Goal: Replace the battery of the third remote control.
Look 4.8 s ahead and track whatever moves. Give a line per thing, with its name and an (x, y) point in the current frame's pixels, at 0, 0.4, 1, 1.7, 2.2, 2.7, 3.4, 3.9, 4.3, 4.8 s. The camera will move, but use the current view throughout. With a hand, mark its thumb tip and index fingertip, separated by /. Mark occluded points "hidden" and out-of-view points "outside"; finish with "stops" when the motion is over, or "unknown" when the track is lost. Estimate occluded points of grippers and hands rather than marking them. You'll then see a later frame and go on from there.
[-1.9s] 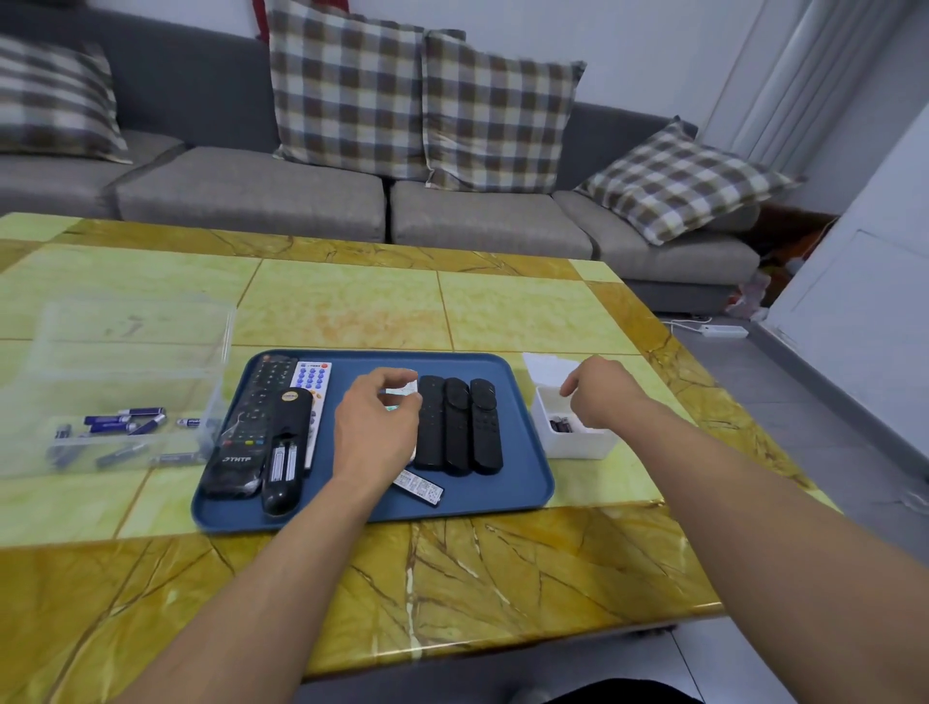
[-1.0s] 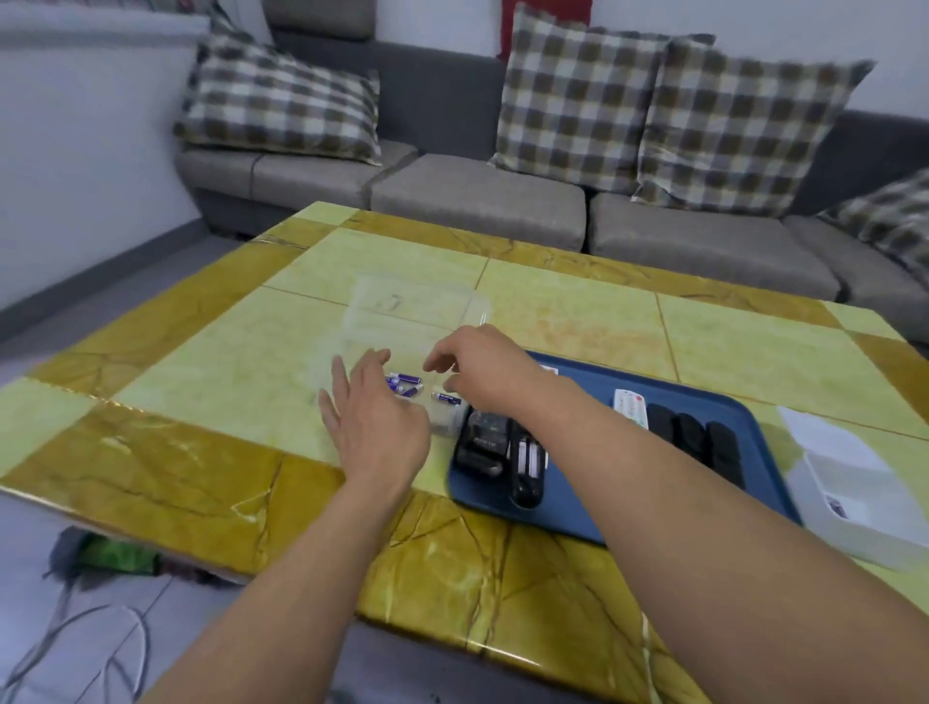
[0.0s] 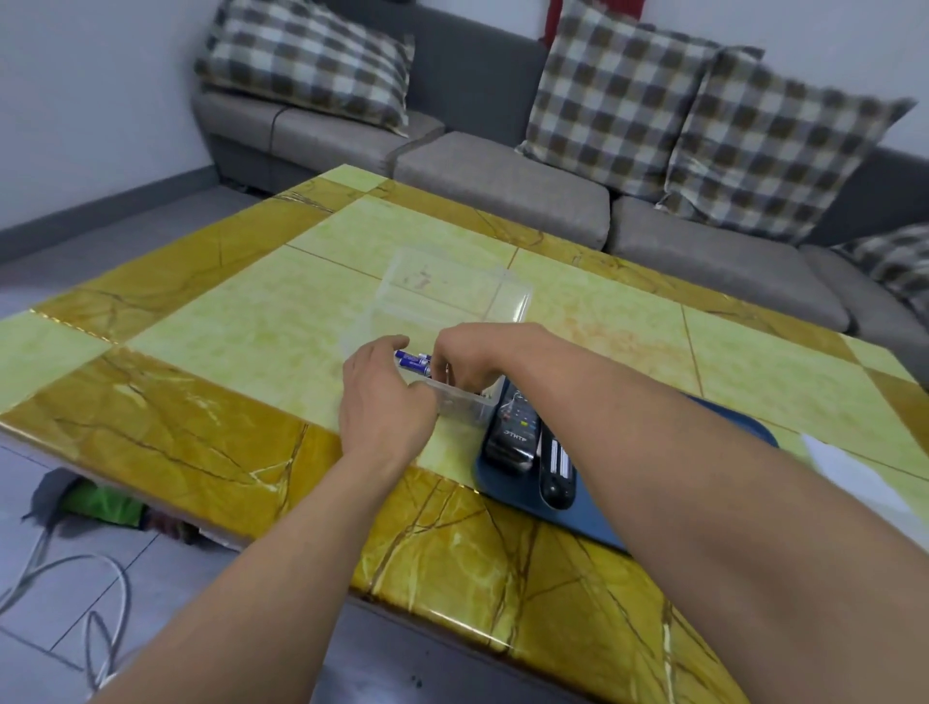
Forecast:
black remote with grey button face: (557, 464) (557, 464) (570, 426) (680, 413) (669, 425) (646, 429) (645, 418) (620, 408) (638, 420) (642, 418)
purple battery: hidden (574, 348) (714, 437) (707, 438) (665, 447) (647, 439) (650, 445) (621, 436) (640, 443) (644, 433)
purple battery: hidden hidden (748, 502) hidden hidden hidden hidden (721, 452) (707, 444) (662, 436)
left hand: (407, 387)/(400, 332) (556, 401)/(529, 376) (571, 458)/(542, 396) (661, 408)/(704, 422) (648, 386)/(696, 420) (624, 388)/(684, 421) (628, 390)/(669, 414) (618, 403)/(637, 398) (636, 417)/(655, 417) (642, 416)/(668, 421)
right hand: (463, 382)/(443, 391) (567, 357)/(563, 341) (728, 439)/(713, 421) (709, 432)/(727, 425) (685, 430)/(671, 410) (660, 458)/(629, 408) (668, 461)/(645, 406) (709, 454)/(709, 442) (705, 444)/(712, 430) (666, 467)/(655, 447)

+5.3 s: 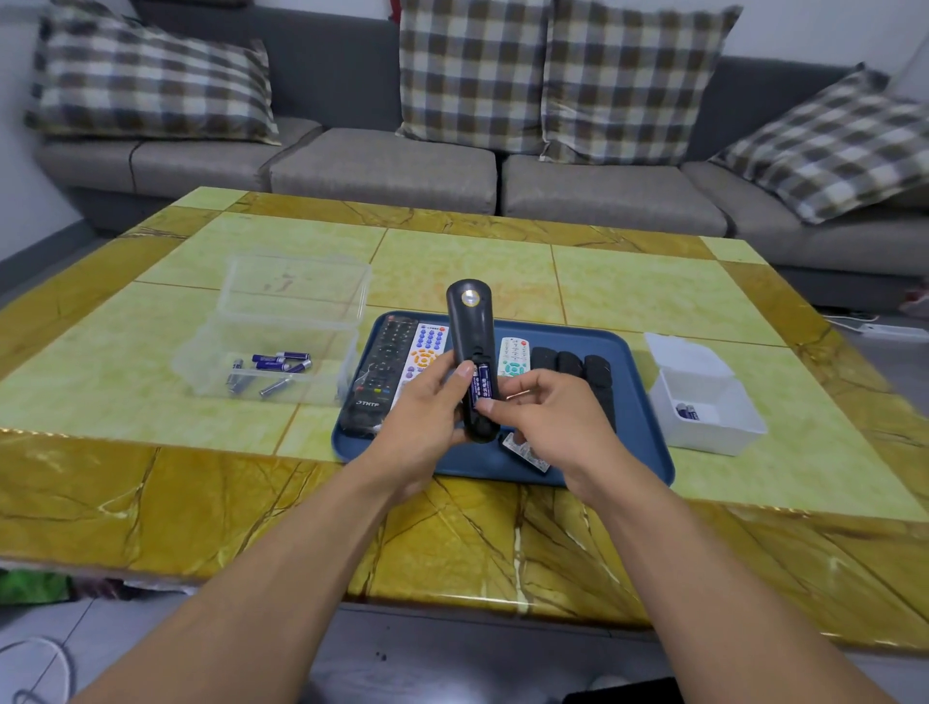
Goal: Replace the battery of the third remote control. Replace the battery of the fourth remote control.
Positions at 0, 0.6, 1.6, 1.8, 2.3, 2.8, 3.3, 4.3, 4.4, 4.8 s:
black remote with grey button face: (475, 360) (452, 365) (430, 353) (454, 365) (471, 378) (464, 376) (458, 360) (419, 348) (447, 355) (447, 355)
black battery cover with label: (525, 451) (525, 451) (512, 370) (492, 373) (477, 393) (471, 388) hidden hidden hidden hidden
purple battery: (476, 383) (453, 386) (438, 373) (454, 384) hidden hidden hidden hidden hidden hidden
purple battery: (485, 382) (462, 384) (446, 372) (465, 384) hidden hidden hidden hidden hidden hidden
blue and white remote: (512, 367) (512, 367) (512, 367) (512, 367) (512, 367) (512, 367) (512, 367) (512, 367) (512, 367) (462, 366)
left hand: (468, 363)/(491, 354) (441, 360)/(457, 349) (433, 352)/(446, 336) (444, 355)/(473, 349) (463, 362)/(494, 362) (452, 359)/(484, 362) (467, 363)/(460, 352) (420, 410)/(420, 379) (423, 412)/(422, 379) (425, 389)/(425, 352)
right hand: (478, 401)/(496, 394) (509, 423)/(530, 416) (512, 376)/(510, 378) (491, 382)/(501, 330) (479, 397)/(480, 354) (480, 396)/(475, 368) (440, 414)/(473, 337) (461, 386)/(470, 368) (475, 385)/(487, 350) (493, 410)/(513, 369)

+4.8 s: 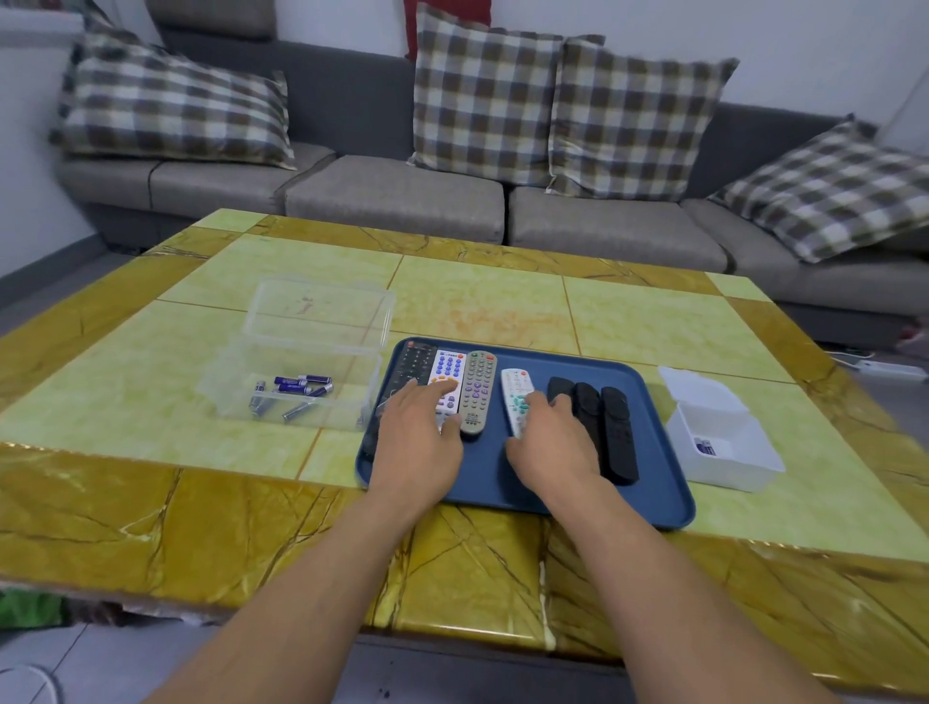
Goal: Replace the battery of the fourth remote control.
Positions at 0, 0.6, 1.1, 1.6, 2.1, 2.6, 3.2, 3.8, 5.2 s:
blue and white remote: (518, 402) (622, 411) (569, 394) (530, 389) (482, 391) (488, 396) (481, 400) (490, 415) (502, 409)
blue battery cover: hidden hidden (482, 420) (508, 414) (540, 473) hidden hidden (538, 477) (538, 477)
purple battery: hidden hidden hidden hidden (459, 415) (466, 420) (470, 423) (487, 436) (495, 430)
left hand: (450, 417)/(450, 379) (451, 386)/(477, 393) (454, 375)/(491, 373) (464, 377)/(499, 381) (436, 375)/(469, 374) (447, 378)/(489, 380) (453, 385)/(485, 379) (473, 394)/(505, 396) (476, 388)/(501, 389)
right hand: (514, 439)/(533, 399) (508, 399)/(498, 400) (491, 413)/(492, 383) (495, 406)/(517, 400) (537, 437)/(550, 430) (472, 435)/(466, 422) (475, 422)/(464, 402) (497, 395)/(490, 402) (484, 444)/(472, 435)

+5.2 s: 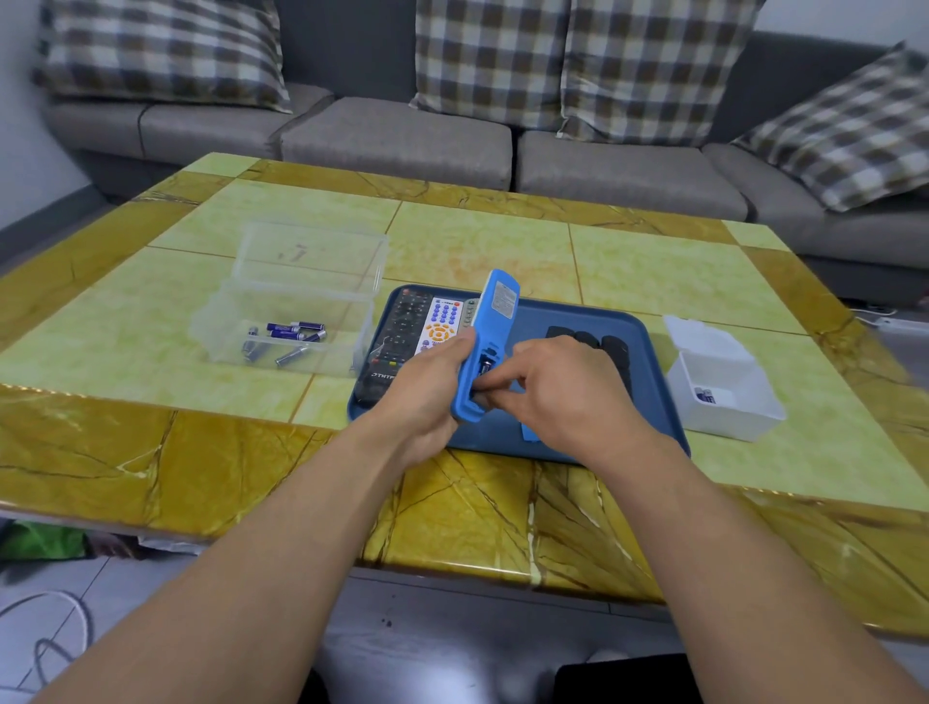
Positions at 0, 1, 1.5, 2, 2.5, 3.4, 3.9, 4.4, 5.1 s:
blue and white remote: (486, 345) (476, 363) (529, 347) (547, 342) (533, 342) (437, 372) (433, 402) (437, 385) (442, 360)
purple battery: hidden (526, 347) (730, 338) (729, 370) (727, 400) hidden hidden hidden hidden
purple battery: (485, 373) (514, 368) (709, 337) (711, 369) (713, 398) hidden hidden hidden hidden
left hand: (467, 331)/(495, 334) (460, 345)/(483, 353) (510, 329)/(533, 335) (533, 327)/(547, 328) (514, 325)/(536, 329) (385, 330)/(387, 320) (248, 339)/(235, 320) (244, 330)/(238, 320) (461, 389)/(416, 354)
right hand: (473, 386)/(461, 378) (510, 350)/(507, 356) (704, 361)/(695, 345) (720, 393)/(731, 381) (740, 361)/(736, 364) (422, 347)/(449, 323) (342, 315)/(312, 311) (327, 330)/(318, 332) (488, 332)/(480, 324)

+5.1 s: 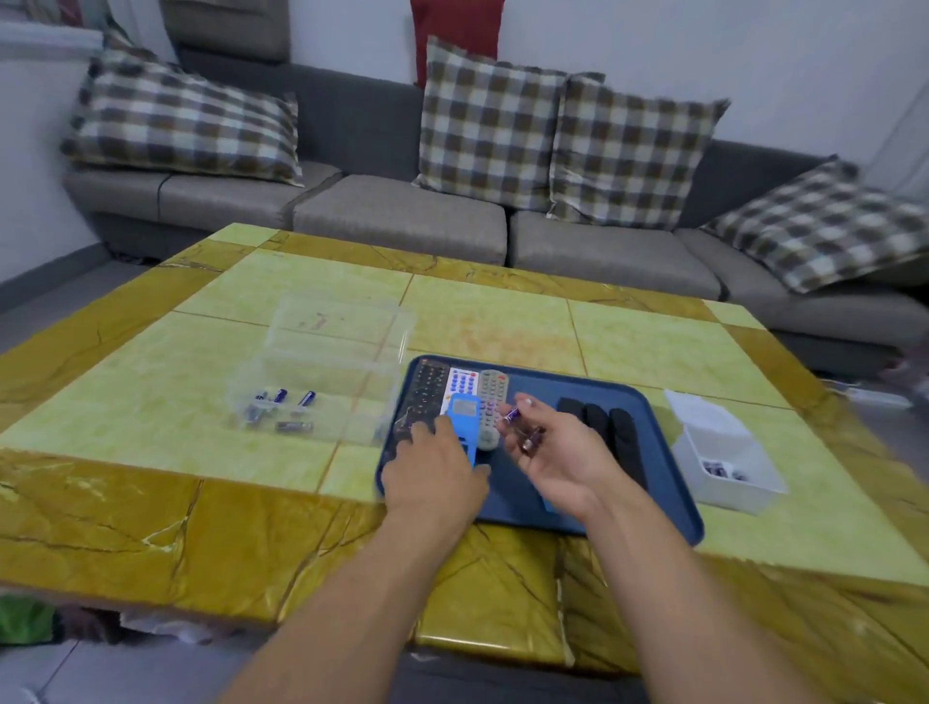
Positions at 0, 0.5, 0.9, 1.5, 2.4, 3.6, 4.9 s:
blue and white remote: (464, 431) (487, 399) (508, 427) (508, 440) (495, 441) (496, 432) (480, 443)
blue battery cover: (549, 504) (549, 504) (549, 504) (549, 504) (549, 504) hidden (537, 440)
purple battery: (512, 415) (559, 420) (548, 447) (508, 476) (486, 470) (488, 458) (466, 456)
purple battery: (528, 440) (590, 450) (613, 461) (587, 461) (552, 460) (501, 459) (476, 457)
left hand: (486, 461)/(442, 425) (503, 439)/(475, 414) (482, 422)/(516, 421) (482, 443)/(507, 432) (471, 437)/(495, 426) (471, 438)/(498, 422) (477, 474)/(479, 424)
right hand: (515, 407)/(507, 400) (563, 408)/(553, 402) (548, 441)/(564, 435) (510, 460)/(505, 446) (547, 460)/(530, 444) (503, 478)/(515, 465) (534, 441)/(541, 412)

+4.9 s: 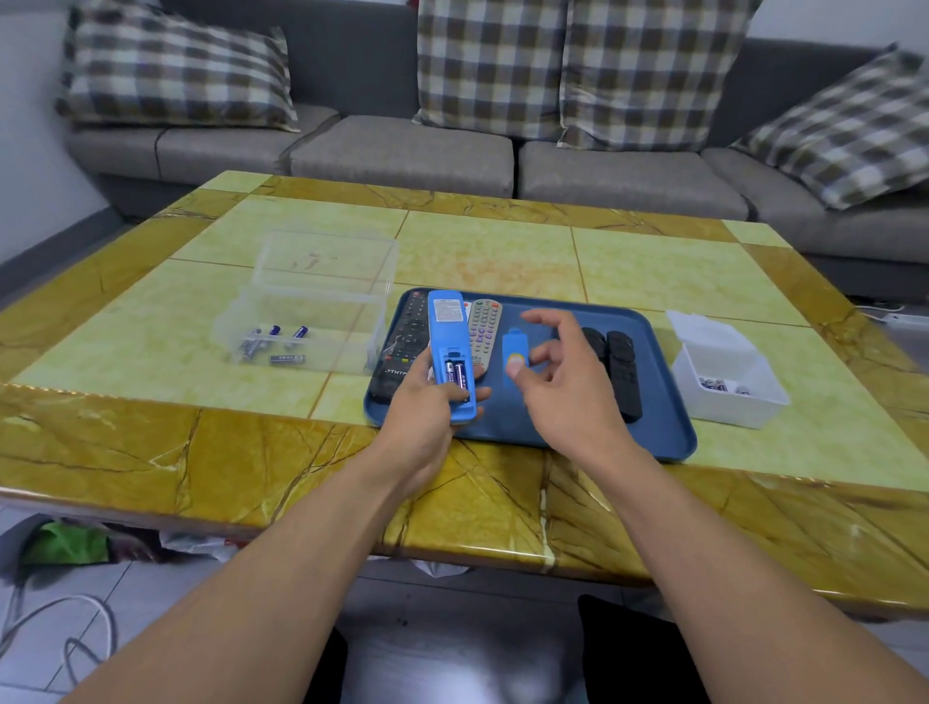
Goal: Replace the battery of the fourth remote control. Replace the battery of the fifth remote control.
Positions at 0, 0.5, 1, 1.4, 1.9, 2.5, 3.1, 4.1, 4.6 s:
blue and white remote: (451, 356) (476, 359) (456, 352) (516, 338) stops
blue battery cover: (515, 354) (482, 379) (463, 380) hidden hidden hidden hidden hidden hidden
slim black remote: (568, 339) (568, 339) (568, 339) (568, 339) (568, 339) (571, 344) (440, 347) stops
left hand: (460, 394)/(463, 345) (446, 351)/(479, 347) (428, 345)/(468, 342) (470, 371)/(476, 335) (458, 396)/(438, 352) (479, 381)/(471, 341) (478, 346)/(476, 347) (464, 353)/(448, 342) (464, 356)/(445, 338)
right hand: (513, 356)/(519, 326) (476, 385)/(476, 354) (454, 392)/(461, 371) (518, 364)/(539, 332) (522, 347)/(528, 343) (579, 382)/(585, 379) (486, 375)/(483, 373) (482, 360)/(485, 366) (487, 366)/(493, 364)

